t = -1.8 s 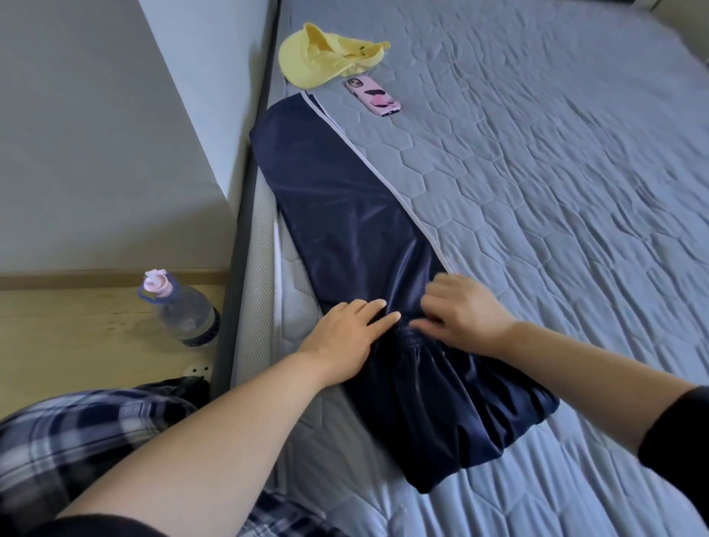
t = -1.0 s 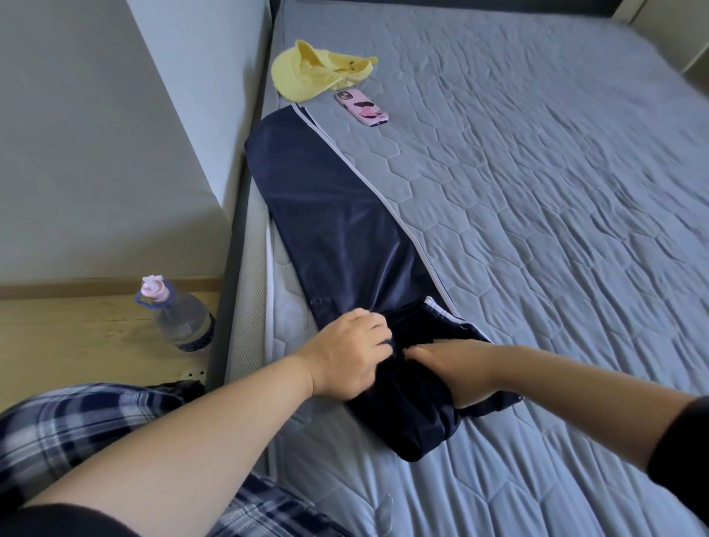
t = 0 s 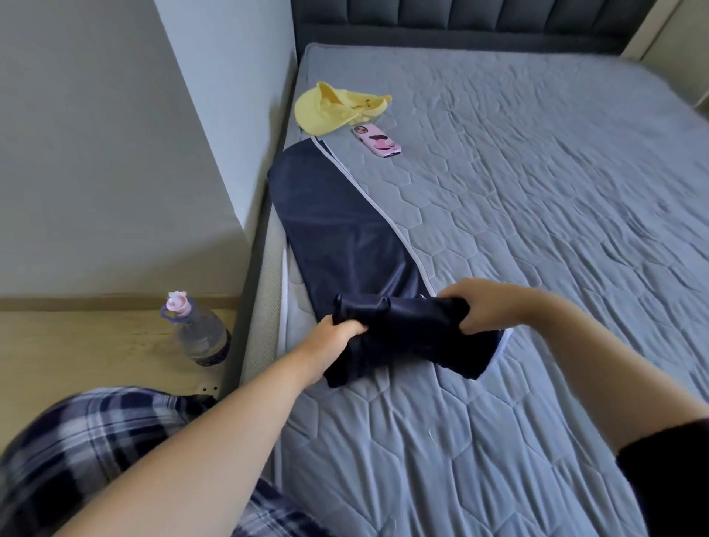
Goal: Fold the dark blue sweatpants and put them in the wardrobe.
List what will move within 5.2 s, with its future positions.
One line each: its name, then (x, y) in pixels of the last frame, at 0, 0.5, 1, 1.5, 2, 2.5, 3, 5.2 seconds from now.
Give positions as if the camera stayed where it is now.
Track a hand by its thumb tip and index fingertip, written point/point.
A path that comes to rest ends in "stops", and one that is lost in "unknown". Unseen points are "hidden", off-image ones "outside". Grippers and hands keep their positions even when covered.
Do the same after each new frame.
dark blue sweatpants: (377, 288) (348, 264) (338, 259) (338, 259) (365, 323) (352, 278) (345, 278) hidden
left hand: (365, 325)/(374, 325) (307, 264)/(276, 238) (362, 319)/(352, 300) (328, 327)/(342, 321) (325, 300)/(339, 302) (303, 268)/(275, 256) (281, 282)/(286, 289) unknown
right hand: (470, 331)/(452, 325) (394, 231)/(388, 209) (389, 260)/(396, 236) (401, 313)/(385, 306) (416, 292)/(406, 302) (349, 200)/(360, 177) (366, 247)/(398, 236) unknown

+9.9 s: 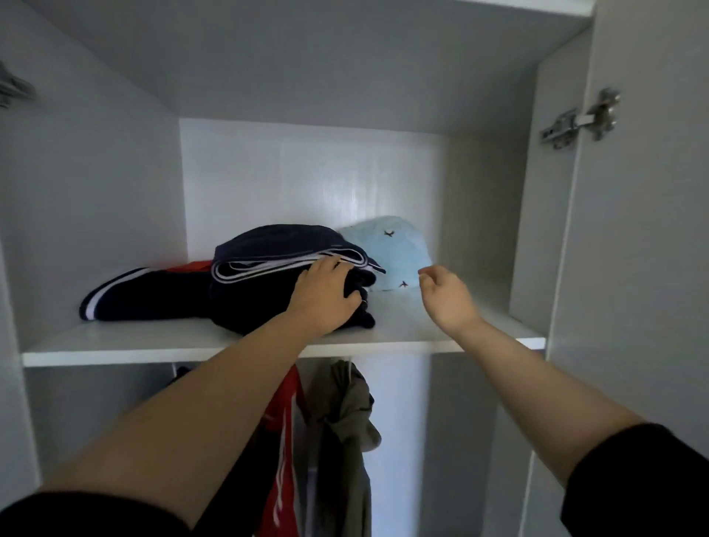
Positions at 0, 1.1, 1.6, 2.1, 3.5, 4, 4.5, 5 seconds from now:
white wardrobe door with black knob: (637, 299) outside (510, 481) (459, 407) (464, 398) (464, 398) (464, 398) (455, 380)
white wardrobe door with black knob: (13, 426) (13, 426) (13, 426) (13, 426) outside outside (171, 404) (161, 394)
left hand: (356, 288)/(349, 258) outside outside (332, 493)/(334, 484) unknown
right hand: (426, 272)/(419, 270) outside outside (350, 456)/(332, 457) outside outside (356, 453)/(352, 422) (342, 420)/(335, 408)

